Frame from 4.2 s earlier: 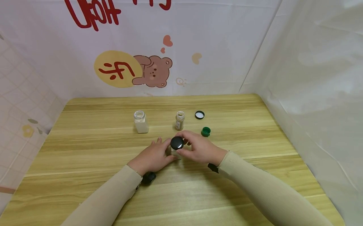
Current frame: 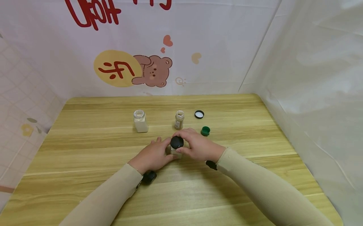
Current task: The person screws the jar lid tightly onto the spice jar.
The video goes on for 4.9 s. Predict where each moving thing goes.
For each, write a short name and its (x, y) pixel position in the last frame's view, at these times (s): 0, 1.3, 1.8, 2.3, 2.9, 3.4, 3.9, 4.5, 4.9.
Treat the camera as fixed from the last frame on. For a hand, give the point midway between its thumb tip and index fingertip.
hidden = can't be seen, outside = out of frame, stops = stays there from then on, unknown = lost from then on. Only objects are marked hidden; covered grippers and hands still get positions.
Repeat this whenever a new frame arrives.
left hand: (178, 148) (178, 148) (179, 149) (176, 151) (161, 146) (140, 139) (129, 130) (132, 124) (134, 122)
right hand: (174, 145) (175, 145) (175, 145) (176, 143) (186, 139) (197, 128) (203, 119) (204, 111) (202, 109)

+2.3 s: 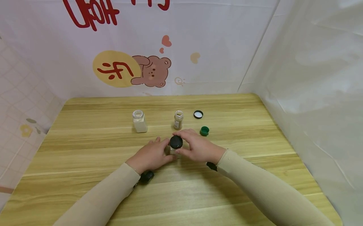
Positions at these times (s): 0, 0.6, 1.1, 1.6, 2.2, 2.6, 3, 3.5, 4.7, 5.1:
left hand: (175, 151) (160, 146) (139, 140) (128, 131) (131, 125) (133, 122) (136, 122) (138, 122) (141, 123) (141, 122)
right hand: (175, 143) (185, 139) (196, 128) (201, 119) (203, 111) (201, 109) (199, 108) (200, 111) (198, 114) (198, 114)

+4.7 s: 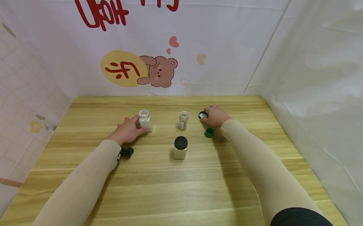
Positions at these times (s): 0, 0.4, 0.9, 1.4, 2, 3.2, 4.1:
black jar lid: (203, 116) (203, 116) (203, 116) (203, 113) (200, 109) (186, 101) (170, 104)
right hand: (203, 115) (203, 115) (203, 116) (202, 114) (200, 110) (183, 104) (168, 106)

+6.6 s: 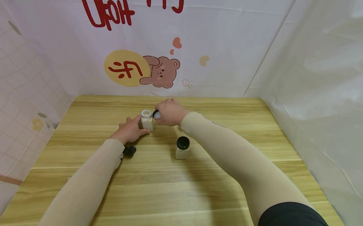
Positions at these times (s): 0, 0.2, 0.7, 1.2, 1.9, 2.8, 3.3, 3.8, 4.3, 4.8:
black jar lid: (157, 115) (156, 115) (156, 113) (155, 111) (152, 111) (147, 112) stops
right hand: (157, 117) (156, 117) (154, 114) (153, 113) (150, 114) (146, 115) stops

